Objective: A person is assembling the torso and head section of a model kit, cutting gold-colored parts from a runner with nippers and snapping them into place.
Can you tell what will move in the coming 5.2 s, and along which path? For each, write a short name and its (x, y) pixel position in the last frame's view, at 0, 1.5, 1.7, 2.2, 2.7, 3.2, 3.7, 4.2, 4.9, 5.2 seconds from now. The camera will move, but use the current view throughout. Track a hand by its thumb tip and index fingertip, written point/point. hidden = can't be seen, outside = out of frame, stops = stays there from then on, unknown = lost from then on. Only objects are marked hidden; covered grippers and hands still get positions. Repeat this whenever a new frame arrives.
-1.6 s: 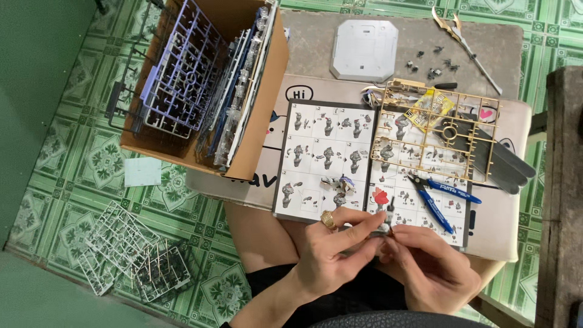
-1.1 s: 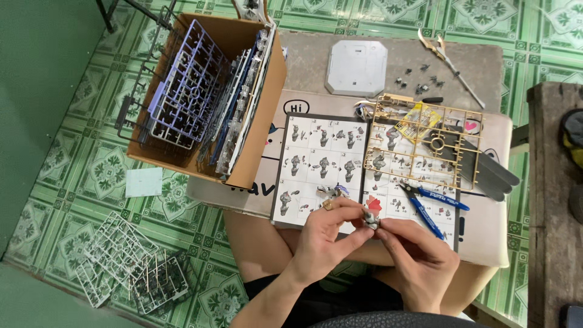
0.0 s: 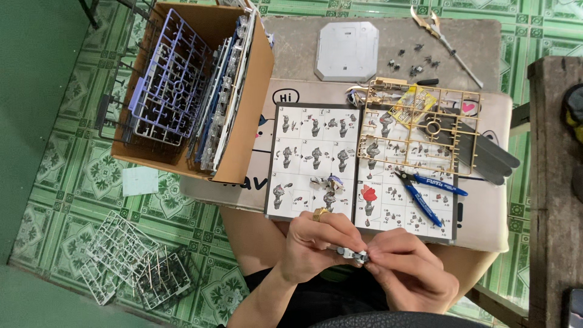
small white and gray model subassembly: (354, 255) (356, 244) (357, 252) (360, 243) (360, 260) (363, 266) (368, 267) (368, 274) (364, 275) (365, 280)
left hand: (359, 266)/(358, 249) (359, 255)/(359, 240) (362, 261)/(359, 247) (362, 251)/(361, 244) (365, 281)/(356, 255) (363, 284)/(361, 259) (358, 281)/(362, 256) (358, 284)/(360, 262) (357, 286)/(358, 270) (354, 287)/(359, 274)
right hand: (366, 265)/(373, 257) (370, 254)/(379, 246) (369, 259)/(374, 253) (365, 252)/(374, 246) (379, 271)/(381, 248) (372, 275)/(366, 257) (375, 278)/(368, 254) (374, 282)/(373, 264) (368, 290)/(365, 262) (360, 290)/(356, 264)

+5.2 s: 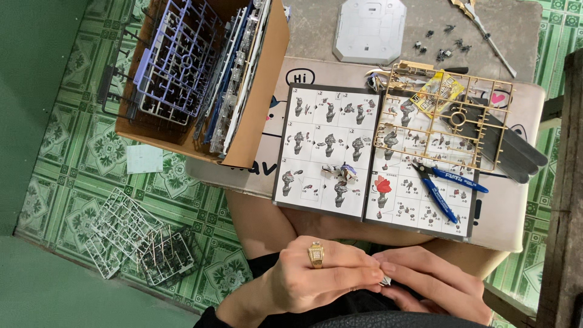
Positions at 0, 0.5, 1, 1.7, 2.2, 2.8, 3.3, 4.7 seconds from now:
small white and gray model subassembly: (384, 280) (389, 272) (383, 226) (385, 233) (393, 266) (395, 272) (389, 256) (388, 258)
left hand: (373, 287)/(380, 274) (383, 282)/(389, 262) (389, 242)/(386, 228) (387, 255)/(393, 216) (385, 283)/(383, 256) (383, 280)/(385, 259) (380, 262)/(378, 245) (380, 262)/(380, 251)
right hand: (377, 289)/(374, 262) (395, 282)/(389, 260) (385, 228)/(384, 211) (399, 232)/(388, 218) (388, 268)/(395, 250) (388, 275)/(392, 256) (385, 260)/(388, 244) (388, 259)/(391, 247)

